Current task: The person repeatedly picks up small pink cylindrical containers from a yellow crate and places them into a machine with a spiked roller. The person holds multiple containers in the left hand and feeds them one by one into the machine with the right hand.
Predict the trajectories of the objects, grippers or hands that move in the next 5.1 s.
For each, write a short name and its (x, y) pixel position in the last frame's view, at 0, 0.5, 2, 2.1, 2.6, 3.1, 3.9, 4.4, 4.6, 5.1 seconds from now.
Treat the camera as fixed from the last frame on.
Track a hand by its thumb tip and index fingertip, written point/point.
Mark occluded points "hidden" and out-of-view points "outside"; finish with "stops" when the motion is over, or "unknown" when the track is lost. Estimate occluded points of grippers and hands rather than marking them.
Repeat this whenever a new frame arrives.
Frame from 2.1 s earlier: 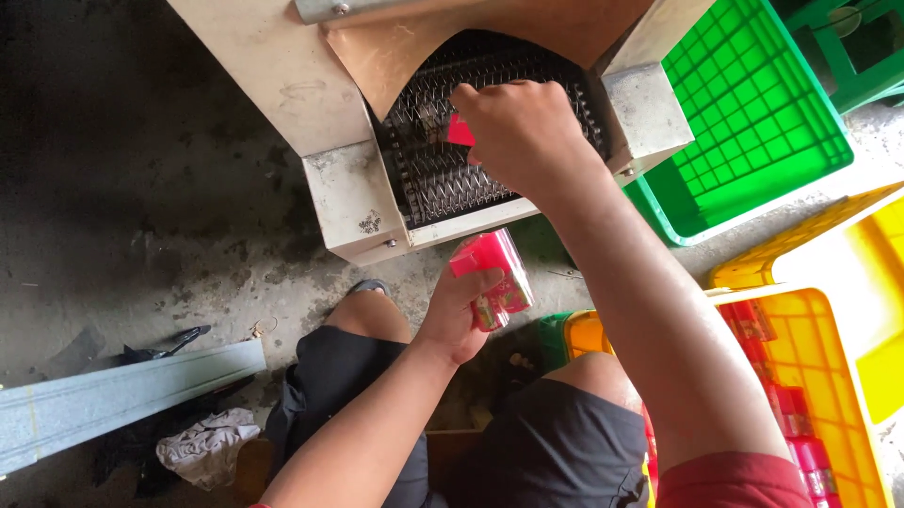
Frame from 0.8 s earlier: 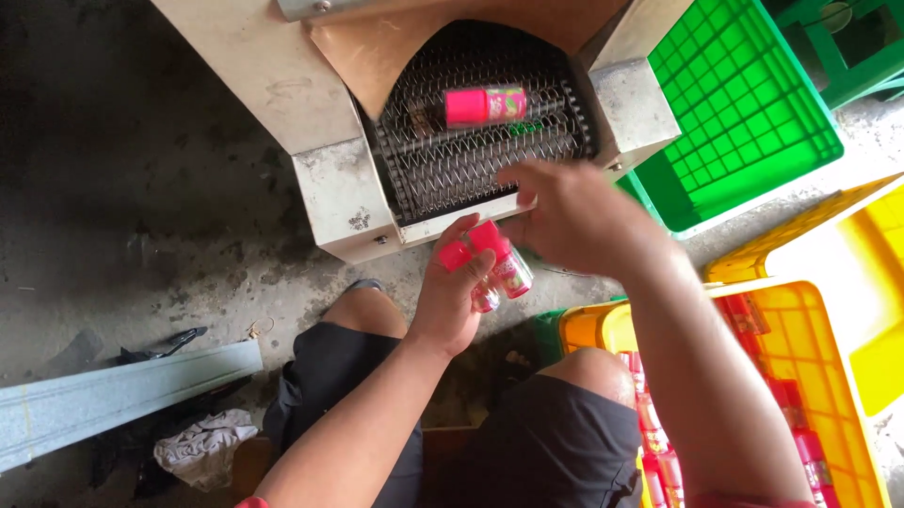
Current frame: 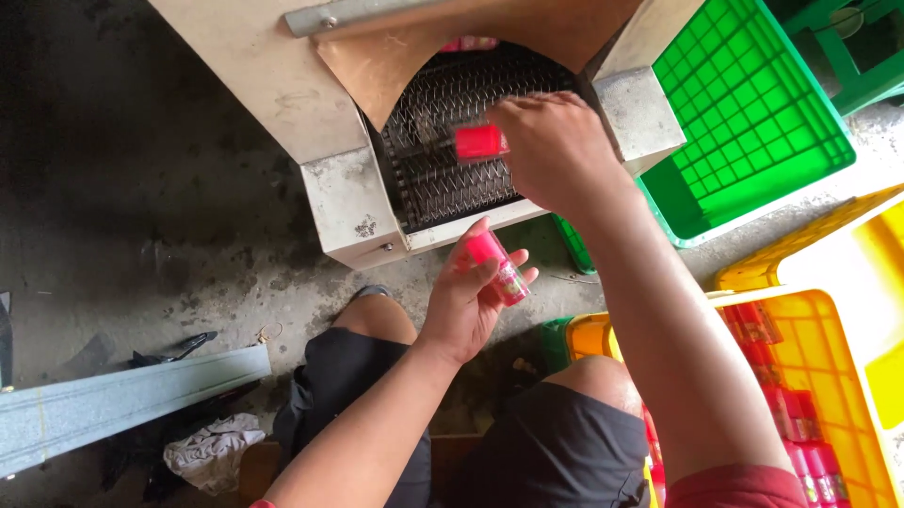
pink cylindrical container: (486, 141) (475, 88) hidden hidden hidden hidden hidden hidden hidden hidden
bunch of pink containers: hidden hidden (690, 325) (690, 325) (681, 325) (667, 322) (779, 330) (584, 295) (545, 283) (466, 299)
left hand: (491, 263)/(488, 221) (510, 255)/(484, 230) (697, 347)/(655, 319) (679, 336)/(653, 323) (708, 323)/(674, 328) (670, 324)/(661, 330) (754, 327)/(766, 326) (549, 296)/(576, 278) (504, 293)/(534, 261) (445, 308)/(489, 247)
right hand: (520, 148)/(508, 133) (501, 289)/(507, 231) (707, 340)/(729, 325) (687, 334)/(715, 321) (669, 340)/(681, 329) (654, 342)/(658, 336) (760, 348)/(791, 316) (583, 330)/(617, 259) (539, 337)/(569, 247) (512, 171)/(523, 118)

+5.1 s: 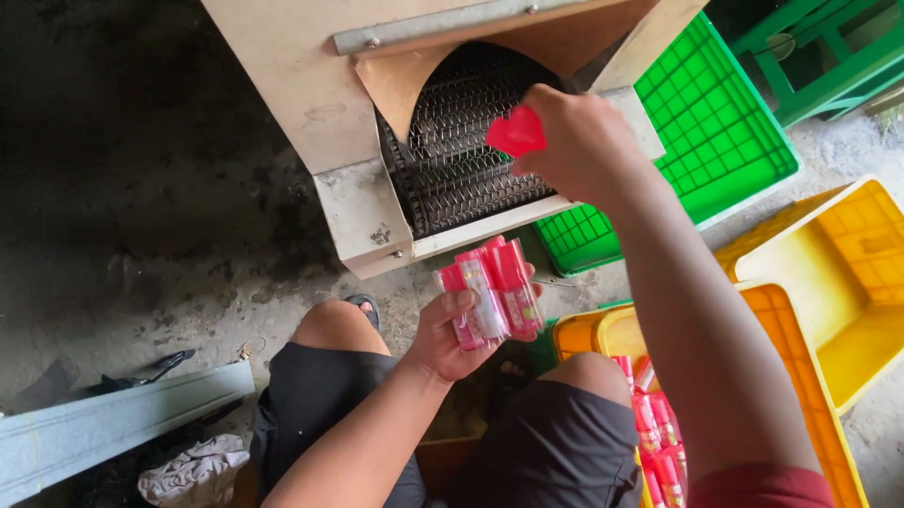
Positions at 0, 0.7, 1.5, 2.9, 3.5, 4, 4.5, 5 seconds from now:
bunch of pink containers: (489, 292) (481, 284) (494, 270) (488, 285) (482, 276) (481, 283) (479, 274) (472, 271)
pink cylindrical container: (514, 133) (476, 90) hidden hidden hidden hidden hidden hidden
pink cylindrical container: (528, 130) (517, 143) (479, 90) hidden hidden hidden hidden hidden
pink cylindrical container: (517, 286) (507, 279) (525, 251) (450, 71) hidden hidden hidden hidden
pink cylindrical container: hidden hidden hidden (494, 150) (476, 112) (476, 112) hidden hidden
pink cylindrical container: hidden hidden hidden hidden hidden (483, 155) (479, 128) (479, 128)
left hand: (469, 301)/(505, 244) (457, 294)/(492, 234) (480, 278)/(506, 248) (499, 278)/(488, 264) (500, 274)/(492, 251) (480, 266)/(491, 240) (497, 257)/(492, 235) (498, 263)/(475, 244)
right hand: (524, 172)/(534, 123) (530, 172)/(530, 124) (528, 287)/(518, 208) (506, 179)/(505, 138) (497, 310)/(484, 228) (514, 162)/(487, 130) (499, 299)/(492, 225) (489, 297)/(490, 246)

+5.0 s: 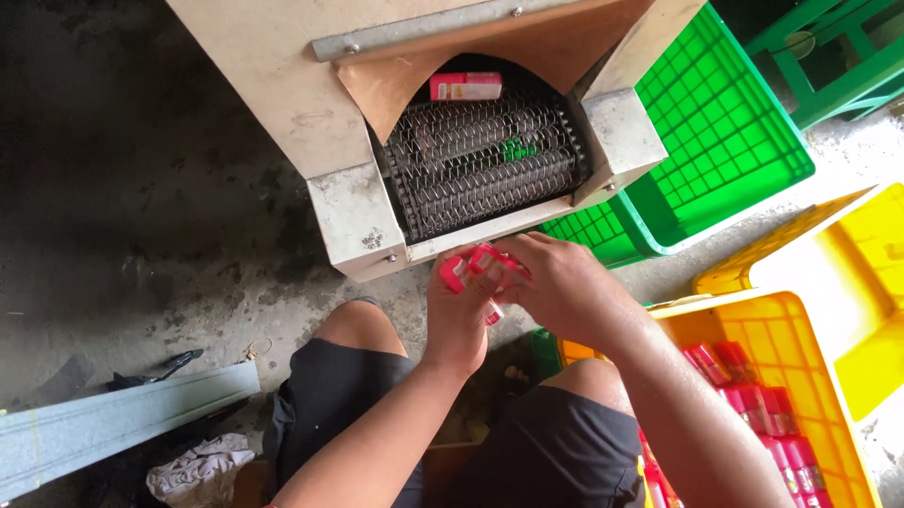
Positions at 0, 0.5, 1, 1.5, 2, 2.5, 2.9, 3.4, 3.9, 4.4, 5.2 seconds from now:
pink cylindrical container: (493, 262) (471, 135) (473, 76) (473, 76) hidden hidden hidden hidden hidden hidden hidden
pink cylindrical container: hidden (479, 267) (476, 256) (495, 230) (460, 146) (525, 119) hidden hidden hidden hidden hidden
bunch of pink containers: hidden hidden hidden hidden hidden hidden (650, 404) (621, 377) (599, 368) (615, 370) (734, 360)
left hand: (499, 267)/(476, 247) (472, 265)/(469, 229) (480, 261)/(454, 235) (474, 253)/(443, 234) (497, 264)/(482, 247) (650, 346)/(642, 326) (677, 410)/(636, 381) (638, 392)/(585, 368) (611, 380)/(579, 363) (642, 362)/(596, 362) (733, 355)/(715, 346)
right hand: (490, 302)/(492, 250) (490, 148)/(472, 124) (473, 298)/(480, 230) (507, 250)/(501, 228) (491, 154)/(478, 136) (722, 388)/(724, 377) (705, 411)/(719, 399) (639, 359)/(644, 354) (593, 375)/(609, 359) (617, 385)/(617, 362) (766, 388)/(773, 335)

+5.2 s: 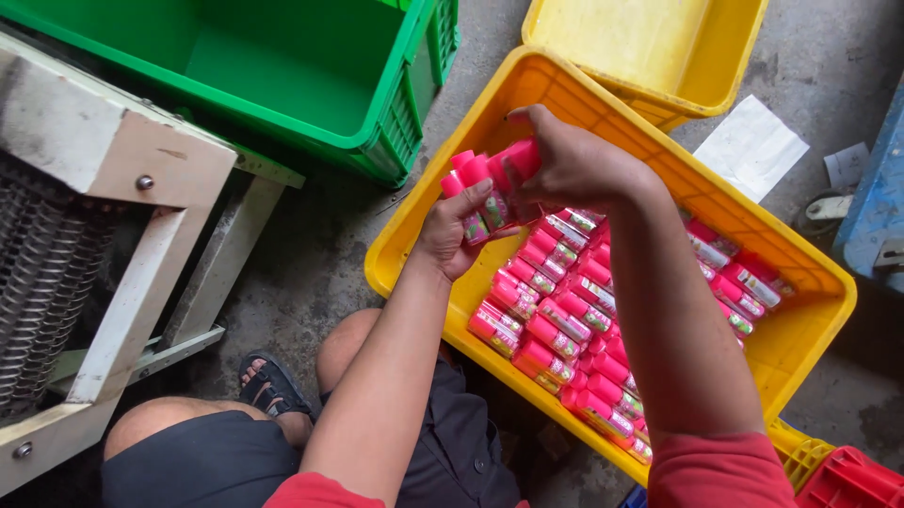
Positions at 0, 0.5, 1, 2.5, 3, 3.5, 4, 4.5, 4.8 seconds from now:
bunch of pink containers: (490, 188) (253, 299) (89, 385) (31, 418) (68, 395) (92, 386) (87, 382) (60, 396) (92, 377)
pink cylindrical container: hidden hidden hidden hidden hidden hidden hidden (32, 372) outside
left hand: (487, 184)/(486, 176) (255, 295)/(271, 272) (60, 392)/(94, 344) outside/(54, 353) (48, 412)/(67, 353) (77, 387)/(105, 343) (59, 383)/(104, 330) (49, 383)/(72, 331) (78, 372)/(98, 328)
right hand: (522, 201)/(511, 123) (274, 307)/(229, 231) outside outside (46, 431)/outside outside outside (89, 390)/(33, 331) outside

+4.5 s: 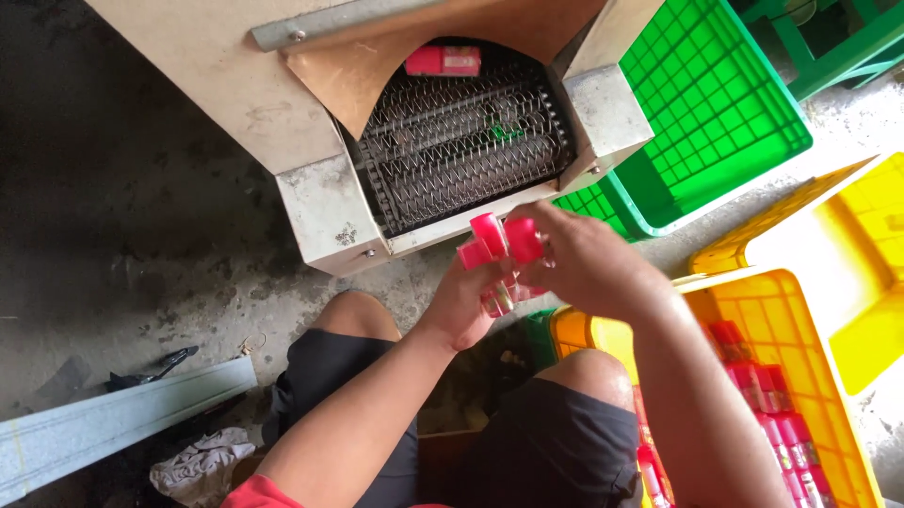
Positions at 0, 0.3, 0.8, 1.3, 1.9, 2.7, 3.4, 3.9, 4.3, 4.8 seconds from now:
pink cylindrical container: (525, 247) (496, 141) (471, 107) (471, 107) hidden hidden hidden hidden hidden hidden
pink cylindrical container: hidden hidden (522, 260) (518, 245) (458, 124) (452, 57) hidden hidden hidden hidden
pink cylindrical container: hidden hidden (486, 273) (484, 269) (511, 260) (532, 218) (495, 115) hidden hidden hidden
bunch of pink containers: hidden hidden hidden hidden hidden hidden hidden (681, 345) (641, 335) (647, 333)
left hand: (520, 259)/(520, 231) (503, 258)/(508, 236) (515, 270)/(500, 214) (520, 258)/(499, 232) (503, 255)/(504, 225) (513, 252)/(489, 222) (539, 287)/(548, 283) (689, 355)/(655, 325) (672, 364)/(644, 361) (661, 334)/(632, 344)
right hand: (518, 280)/(516, 216) (521, 167)/(485, 101) (532, 213)/(512, 169) (532, 278)/(536, 231) (487, 135)/(476, 117) (542, 244)/(542, 209) (580, 231)/(591, 225) (699, 345)/(722, 337) (657, 329)/(658, 328) (646, 345)/(648, 342)

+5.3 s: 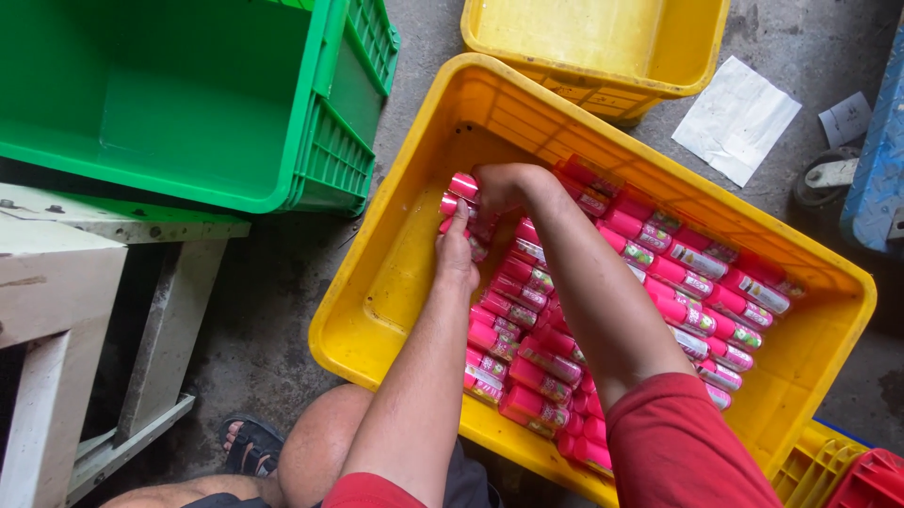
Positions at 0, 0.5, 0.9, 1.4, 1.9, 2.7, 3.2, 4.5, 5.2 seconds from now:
bunch of pink containers: (465, 209) (415, 209) (150, 463) outside outside outside outside outside outside
pink cylindrical container: hidden hidden hidden hidden hidden hidden (23, 504) outside outside
left hand: (461, 200)/(466, 206) (429, 216)/(412, 199) (155, 468)/(177, 391) outside outside outside/(32, 498) outside outside outside/(35, 485)
right hand: (486, 237)/(478, 214) (431, 266)/(452, 168) (188, 489)/(174, 444) outside outside outside outside outside outside

